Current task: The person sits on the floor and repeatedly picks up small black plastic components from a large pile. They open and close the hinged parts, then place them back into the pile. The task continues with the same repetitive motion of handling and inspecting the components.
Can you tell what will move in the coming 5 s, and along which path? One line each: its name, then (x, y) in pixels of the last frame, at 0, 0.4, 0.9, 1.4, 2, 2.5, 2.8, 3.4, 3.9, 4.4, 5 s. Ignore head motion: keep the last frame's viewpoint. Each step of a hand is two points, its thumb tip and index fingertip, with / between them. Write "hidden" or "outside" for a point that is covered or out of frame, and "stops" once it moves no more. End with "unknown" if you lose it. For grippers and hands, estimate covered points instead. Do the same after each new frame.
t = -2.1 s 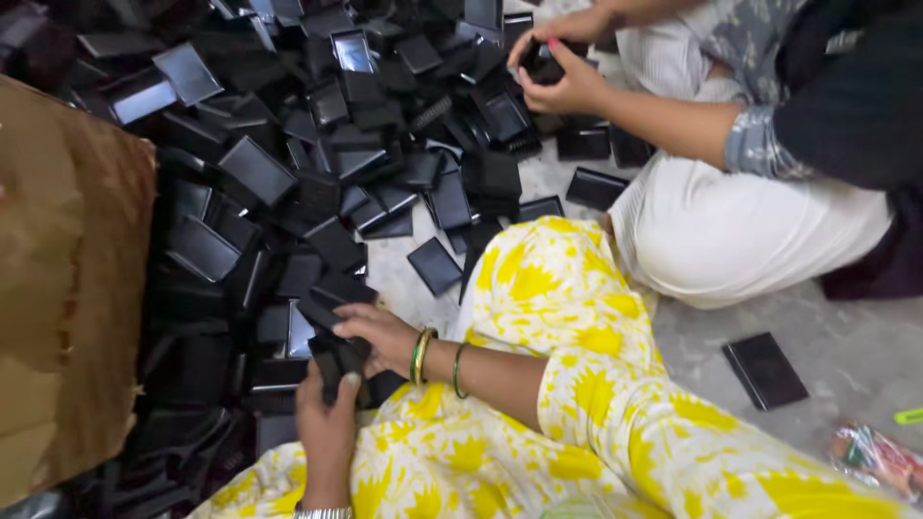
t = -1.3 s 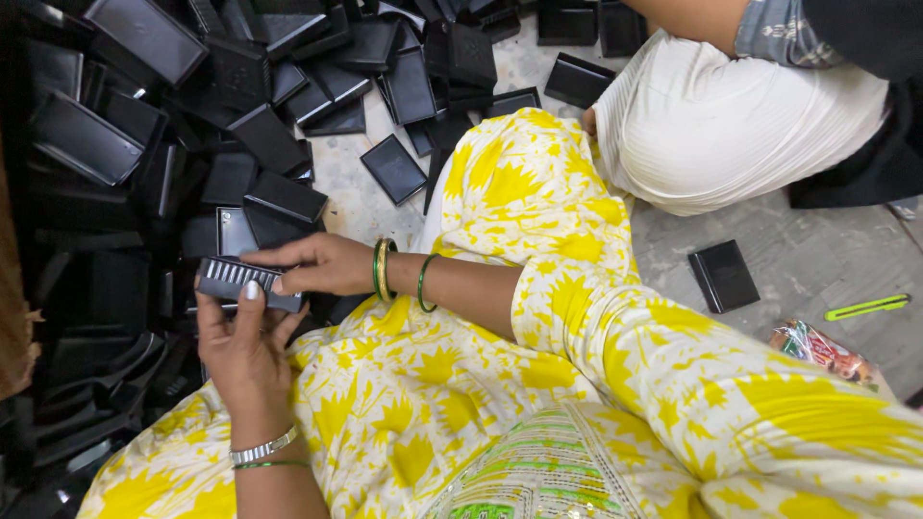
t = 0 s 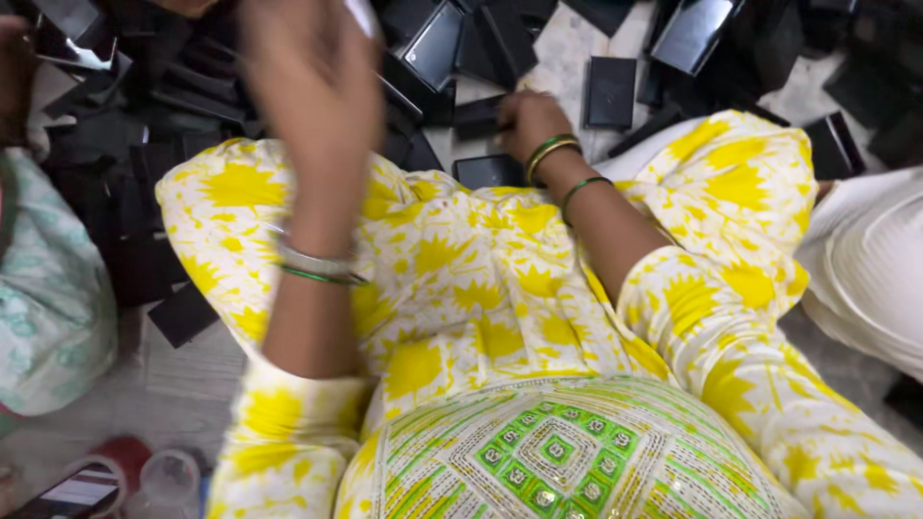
black plastic case tray: hidden (361, 35) (332, 57) (370, 57) (415, 71) (408, 49) (438, 84) (444, 108) hidden hidden hidden
black ribbed plastic case cover: hidden hidden hidden hidden (561, 26) (481, 64) (464, 81) (455, 101) hidden hidden hidden
black plastic case half: (480, 117) (443, 100) (486, 62) (559, 26) hidden hidden hidden hidden hidden hidden hidden
black plastic case tray: hidden hidden hidden hidden hidden hidden hidden hidden hidden (525, 86) (460, 121)
left hand: outside (375, 33)/(332, 27) (263, 40)/(255, 20) (350, 45)/(322, 27) (401, 45)/(387, 18) (426, 70)/(423, 21) (436, 81)/(429, 35) (435, 96)/(436, 72) unknown
right hand: (497, 139)/(500, 120) (450, 89)/(436, 85) (494, 85)/(498, 70) (582, 18)/(591, 2) (545, 75)/(562, 58) (510, 60)/(510, 25) (491, 87)/(481, 64) (463, 112)/(450, 65) (498, 105)/(496, 62) (531, 110)/(537, 102) (470, 116)/(451, 108)

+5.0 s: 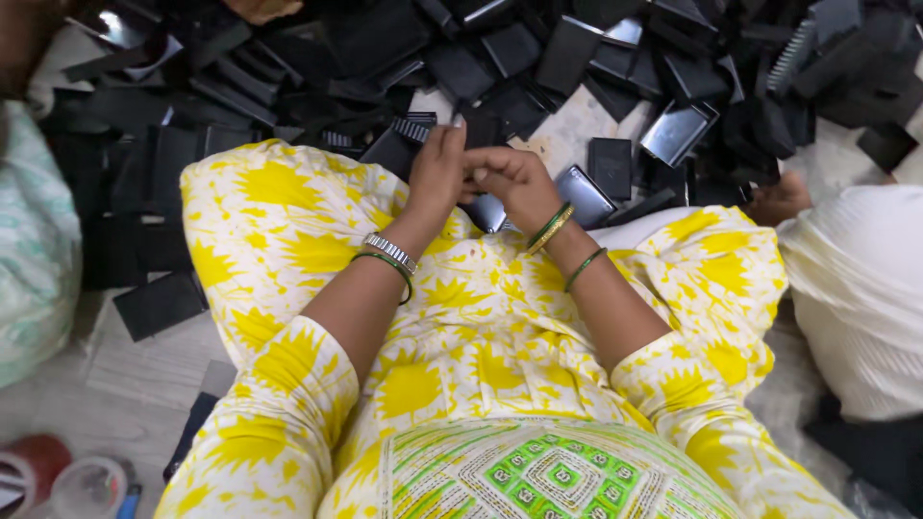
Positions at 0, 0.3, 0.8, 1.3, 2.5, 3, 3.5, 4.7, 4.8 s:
black plastic case tray: (473, 170) (470, 171) (410, 140) (421, 149) (474, 159) hidden hidden hidden hidden
black ribbed plastic case cover: hidden hidden (532, 164) (482, 116) (487, 151) hidden hidden hidden hidden
black plastic case half: hidden hidden hidden hidden (593, 190) (573, 178) (558, 170) (475, 151) (467, 148)
left hand: (457, 125)/(457, 130) (471, 127)/(473, 148) (383, 100)/(369, 93) (414, 121)/(417, 106) (482, 148)/(466, 105) (465, 80)/(460, 40) unknown
right hand: (484, 168)/(469, 157) (502, 155)/(497, 140) (510, 178)/(502, 155) (508, 137)/(508, 122) (498, 157)/(484, 138) (541, 153)/(541, 120) (564, 158)/(571, 144) (490, 122)/(483, 103) (449, 162)/(449, 135)

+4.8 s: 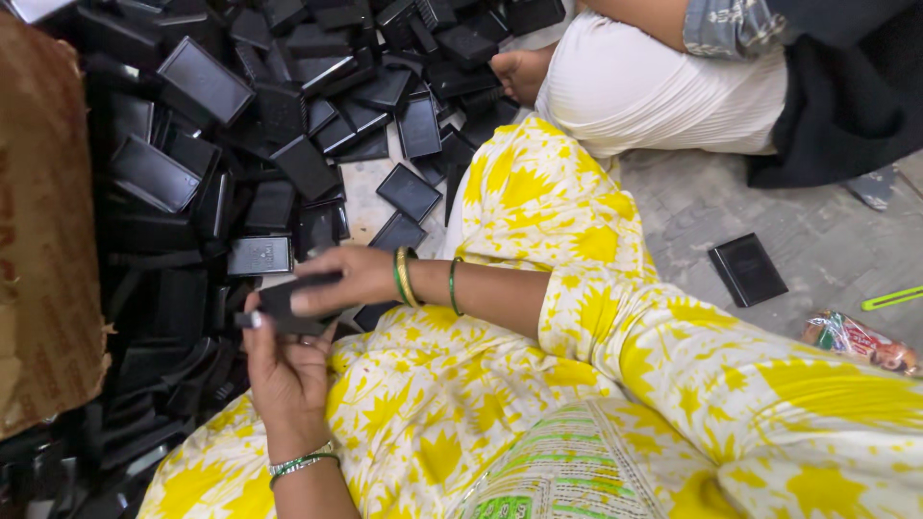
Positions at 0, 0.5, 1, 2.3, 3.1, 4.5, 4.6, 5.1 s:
black plastic case tray: (397, 236) (397, 236) (397, 236) (397, 236) (384, 258) (300, 276) (315, 273) hidden
black ribbed plastic case cover: hidden hidden hidden hidden (368, 205) (320, 249) (321, 262) (249, 264)
left hand: (254, 321)/(257, 296) (295, 313)/(283, 295) (282, 305)/(285, 293) unknown
right hand: (310, 313)/(298, 293) (317, 311)/(290, 288) (319, 301)/(292, 277) (418, 210)/(429, 162) (377, 226)/(346, 196) (339, 259)/(323, 242) (338, 263)/(315, 248) (333, 272)/(313, 252)

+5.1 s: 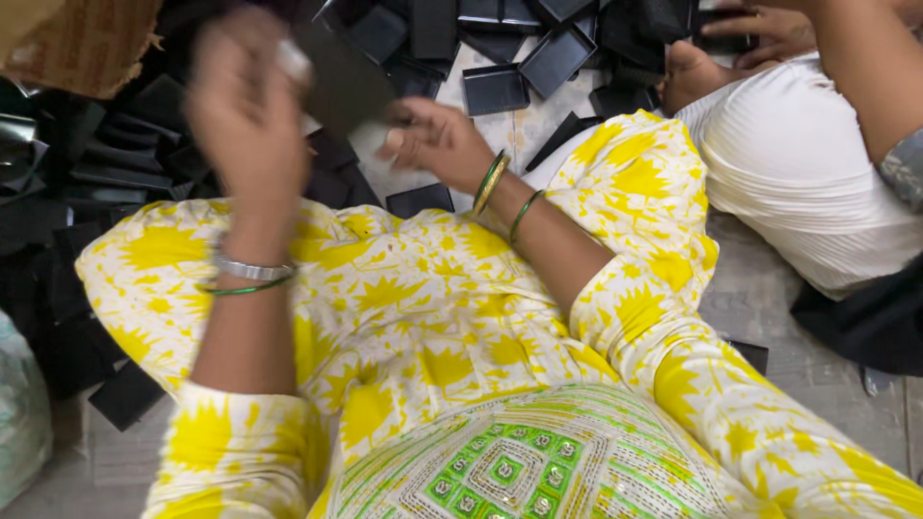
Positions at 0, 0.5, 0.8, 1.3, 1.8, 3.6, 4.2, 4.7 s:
black plastic case tray: (495, 89) (495, 89) (432, 149) (387, 115) (399, 117) hidden hidden hidden
black ribbed plastic case cover: hidden (498, 98) (486, 108) (422, 146) (418, 115) hidden hidden hidden
glossy black plastic case tray: (557, 59) (557, 59) (557, 59) (557, 59) (557, 59) (548, 71) (381, 129) (391, 124)
black ribbed plastic case cover: hidden hidden hidden hidden hidden hidden (443, 148) (442, 180)
left hand: (279, 53)/(267, 52) outside (405, 155)/(397, 150) (396, 108)/(400, 114) (382, 110)/(397, 97) (96, 24)/outside (410, 150)/(367, 106) (391, 111)/(378, 69)
right hand: (401, 143)/(391, 111) (500, 113)/(497, 89) (450, 183)/(455, 126) (421, 136)/(439, 152) (429, 128)/(422, 98) (488, 101)/(499, 85) (419, 124)/(418, 116) (443, 127)/(418, 93)

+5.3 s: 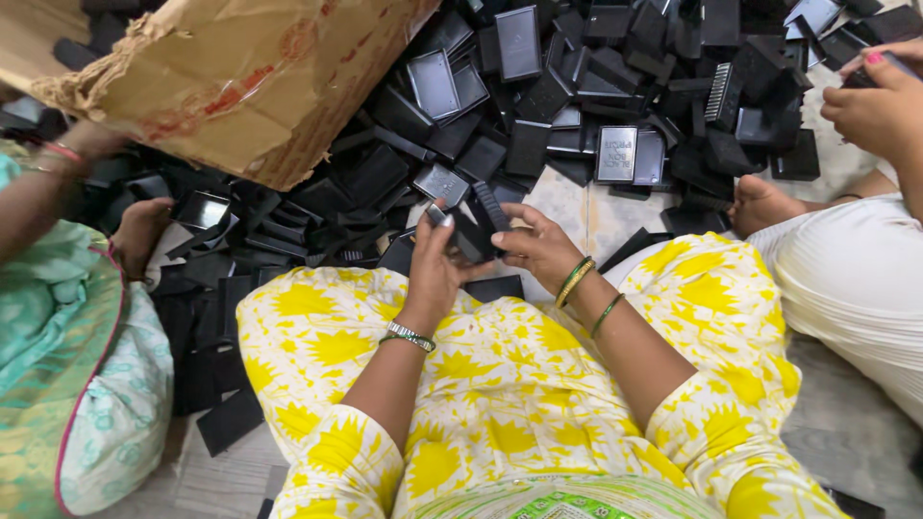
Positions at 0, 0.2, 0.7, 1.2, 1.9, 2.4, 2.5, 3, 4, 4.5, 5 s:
black ribbed plastic case cover: (487, 213) (478, 232) (456, 247) hidden hidden hidden hidden hidden hidden hidden hidden
black plastic case tray: hidden (502, 201) (502, 201) (501, 211) (434, 212) (485, 209) (497, 222) (489, 229) hidden hidden hidden
black ribbed plastic case cover: hidden hidden hidden hidden (466, 191) (518, 205) (510, 207) (498, 223) (464, 216) hidden hidden
black ribbed plastic case cover: hidden hidden hidden hidden hidden hidden hidden hidden (497, 166) (490, 160) (515, 197)
left hand: (445, 224)/(445, 203) (464, 233)/(451, 209) (424, 216)/(423, 199) (334, 165)/(313, 132) (402, 202)/(394, 193) (473, 201)/(462, 185) (487, 208)/(477, 187) (488, 220)/(480, 195) (442, 203)/(440, 186) unknown
right hand: (499, 246)/(496, 216) (493, 249)/(479, 222) (480, 267)/(466, 236) (513, 264)/(512, 231) (468, 192)/(462, 174) (526, 224)/(521, 207) (530, 226)/(514, 207) (519, 236)/(504, 216) (498, 231)/(486, 212) (466, 226)/(454, 168) (525, 212)/(528, 193)

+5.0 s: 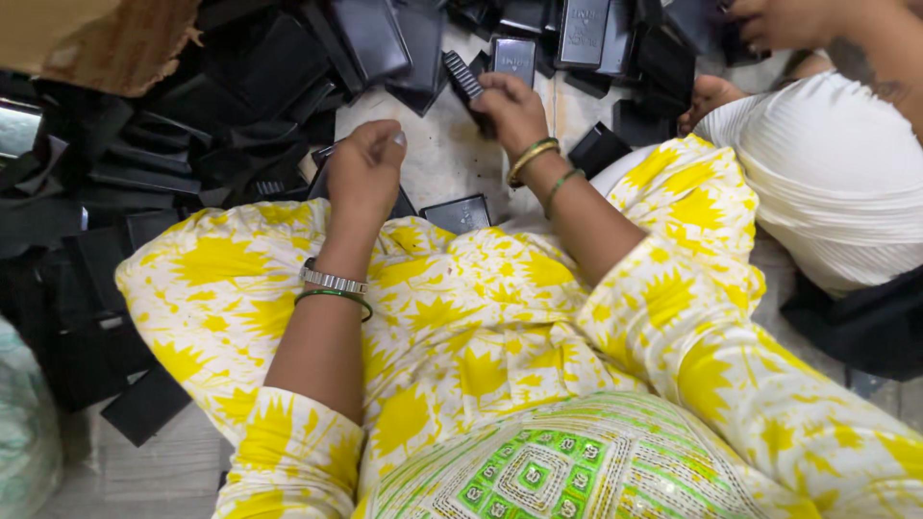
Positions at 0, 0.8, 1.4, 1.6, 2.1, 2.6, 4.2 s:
black ribbed plastic case cover: (467, 89) (437, 116) (454, 148) (465, 168) (472, 146) (487, 115) hidden
black plastic case tray: hidden (407, 124) (416, 148) (416, 148) (427, 118) (406, 122) hidden
left hand: (402, 136)/(396, 126) (404, 135)/(392, 128) (408, 133)/(394, 131) (406, 134)/(394, 131) (420, 118)/(423, 114) (421, 135)/(395, 88) (365, 68)/(347, 9)
right hand: (474, 107)/(475, 81) (457, 147)/(441, 85) (479, 184)/(467, 134) (488, 190)/(480, 150) (506, 161)/(471, 139) (492, 125)/(466, 90) (506, 148)/(536, 82)

